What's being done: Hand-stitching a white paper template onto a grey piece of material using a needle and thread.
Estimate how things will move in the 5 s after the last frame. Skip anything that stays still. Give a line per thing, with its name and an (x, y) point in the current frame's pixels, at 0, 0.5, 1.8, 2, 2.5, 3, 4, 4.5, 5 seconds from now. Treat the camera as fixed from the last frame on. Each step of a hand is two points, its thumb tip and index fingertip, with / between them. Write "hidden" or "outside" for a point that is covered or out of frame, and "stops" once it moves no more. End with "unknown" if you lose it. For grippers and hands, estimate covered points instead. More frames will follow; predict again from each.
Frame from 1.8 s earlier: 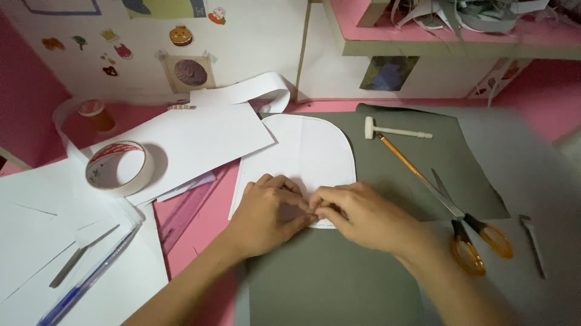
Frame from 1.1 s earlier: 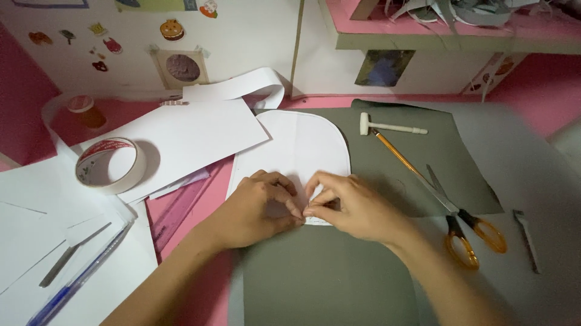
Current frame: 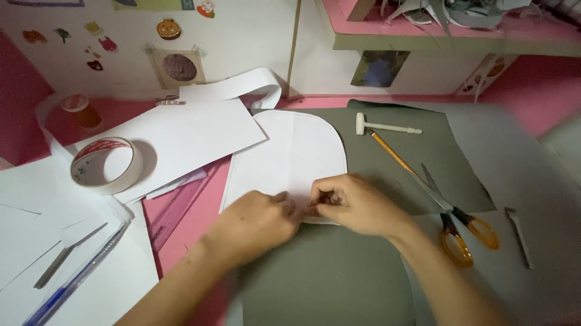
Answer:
white arched paper template with grey backing: (286, 166) (289, 164) (291, 157) (289, 156) (288, 156) (289, 156) (287, 151) (288, 150) (291, 157)
sewing needle with thread: hidden hidden (306, 168) (305, 170) (303, 170) (300, 172) (299, 176) (301, 178) (309, 190)
left hand: (283, 224)/(290, 221) (290, 214)/(290, 214) (291, 182)/(295, 171) (292, 185)/(294, 173) (293, 185)/(293, 174) (293, 184)/(295, 176) (277, 177)/(291, 177) (288, 180)/(300, 183) (305, 201)/(314, 200)
right hand: (319, 208)/(319, 216) (318, 207)/(320, 213) (316, 169)/(308, 168) (314, 169)/(306, 169) (312, 169)/(305, 171) (311, 172)/(305, 170) (307, 181)/(300, 199) (306, 186)/(297, 188) (312, 191)/(310, 193)

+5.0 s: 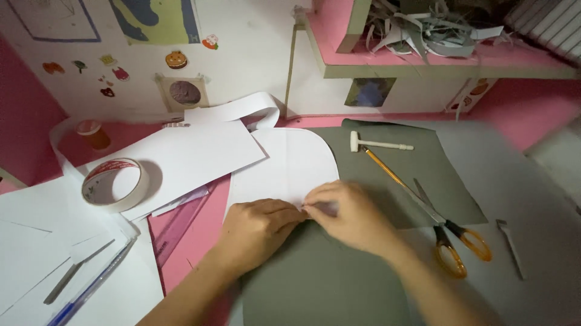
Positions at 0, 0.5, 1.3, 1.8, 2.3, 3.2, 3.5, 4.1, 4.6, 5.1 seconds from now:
white arched paper template with grey backing: (285, 175) (287, 180) (291, 184) stops
sewing needle with thread: (302, 206) (341, 163) hidden hidden (307, 226) (341, 217) (344, 218) (345, 218) (339, 198) (332, 178)
left hand: (298, 216)/(307, 216) (290, 225)/(294, 229) (291, 235)/(291, 232) (291, 235)/(291, 233) (295, 238)/(293, 235) (278, 191)/(288, 197) (280, 195)/(288, 203) (292, 225)/(291, 227) (303, 249)/(303, 237) (296, 255)/(300, 244)
right hand: (305, 208)/(303, 210) (376, 143)/(369, 150) (321, 208)/(314, 202) (310, 214)/(305, 205) (311, 225)/(305, 225) (334, 249)/(329, 201) (331, 251)/(333, 200) (342, 260)/(331, 202) (364, 162)/(360, 137) (334, 173)/(322, 172)

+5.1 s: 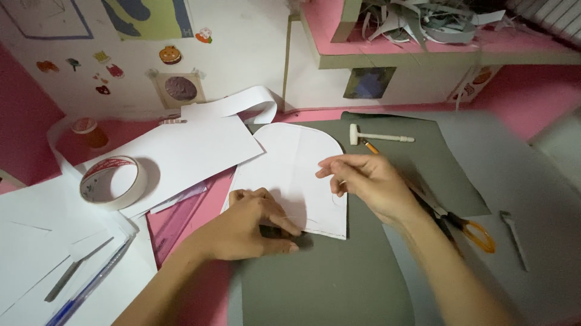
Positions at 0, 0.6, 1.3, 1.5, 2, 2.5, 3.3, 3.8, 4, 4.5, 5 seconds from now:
sewing needle with thread: (332, 172) (297, 221) (298, 221) (296, 223) (295, 220) (293, 222) (298, 212) (304, 206) (301, 207) (336, 155) (344, 151)
left hand: (296, 249)/(300, 239) (281, 233)/(284, 223) (280, 232)/(286, 227) (282, 232)/(288, 228) (283, 232)/(288, 230) (280, 227)/(281, 227) (288, 205)/(281, 207) (288, 220)/(287, 217) (288, 215)/(288, 215) (289, 205)/(290, 202) (289, 213)/(291, 211)
right hand: (334, 166)/(322, 166) (297, 215)/(289, 207) (305, 215)/(304, 212) (303, 219)/(301, 218) (304, 213)/(300, 219) (305, 219)/(300, 222) (306, 210)/(303, 214) (311, 202)/(306, 204) (310, 204)/(305, 206) (341, 161)/(336, 149) (349, 154)/(349, 150)

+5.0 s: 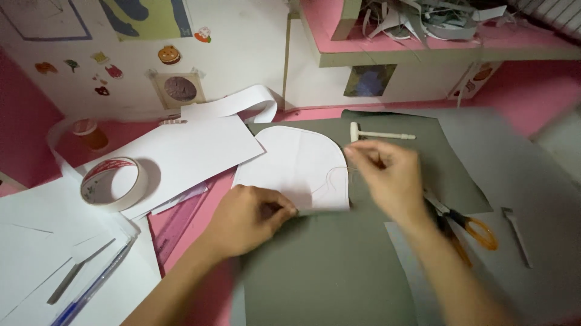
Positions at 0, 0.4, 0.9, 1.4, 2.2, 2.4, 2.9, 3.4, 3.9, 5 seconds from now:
white arched paper template with grey backing: (293, 174) (291, 171) (292, 166) (275, 152) (296, 166) (293, 166) (296, 168) (295, 168) (302, 182) (298, 179)
sewing needle with thread: (344, 150) hidden hidden hidden hidden hidden hidden (326, 170) hidden (308, 222)
left hand: (289, 213)/(291, 211) (289, 197)/(292, 201) (273, 190)/(283, 192) (234, 158)/(237, 157) (283, 186)/(285, 185) (277, 183)/(279, 183) (283, 189)/(287, 189) (290, 195)/(293, 195) (308, 234)/(307, 231) (303, 236)/(303, 217)
right hand: (349, 153)/(349, 149) (338, 162)/(341, 155) (307, 209)/(299, 221) (484, 127)/(484, 124) (367, 135)/(371, 139) (431, 125)/(436, 131) (335, 167)/(341, 163) (332, 172)/(329, 168) (392, 149)/(404, 134) (314, 218)/(316, 218)

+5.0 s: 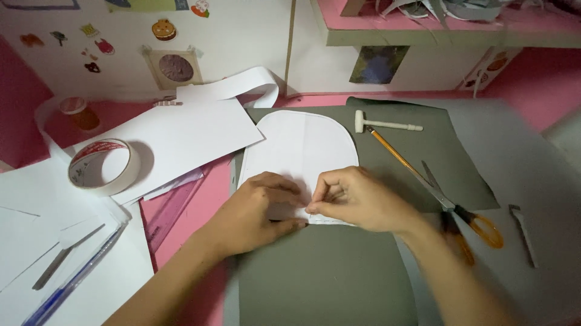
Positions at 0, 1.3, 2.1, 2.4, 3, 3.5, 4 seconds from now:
sewing needle with thread: (307, 213) (313, 214) (311, 203) (315, 199) (306, 167) (299, 171) (300, 171)
left hand: (301, 227)/(302, 208) (278, 213)/(285, 224) (294, 201)/(291, 215) (302, 205)/(303, 200) (286, 183)/(290, 175) stops
right hand: (314, 209)/(316, 209) (315, 205)/(324, 214) (319, 201)/(326, 210) (319, 189)/(329, 195) (319, 167)/(317, 168) (315, 170)/(312, 176) (314, 173)/(312, 177)

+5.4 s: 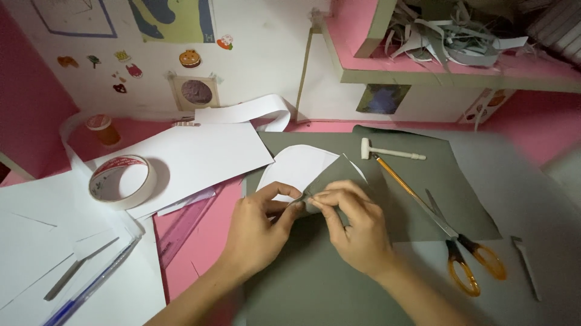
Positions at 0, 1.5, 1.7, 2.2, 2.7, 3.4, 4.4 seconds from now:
sewing needle with thread: (307, 197) (313, 205) (313, 210) (314, 222) (315, 234) hidden (358, 218)
left hand: (298, 205)/(297, 206) (302, 211)/(305, 215) (305, 228)/(313, 226) (298, 230)/(303, 237) (301, 230)/(302, 235) (298, 232)/(301, 235) (269, 180)/(277, 183)
right hand: (321, 201)/(321, 204) (316, 208)/(313, 215) (356, 182)/(339, 191) (458, 143)/(459, 144) (315, 238)/(319, 241) (378, 188)/(385, 142) (354, 246)/(362, 218)

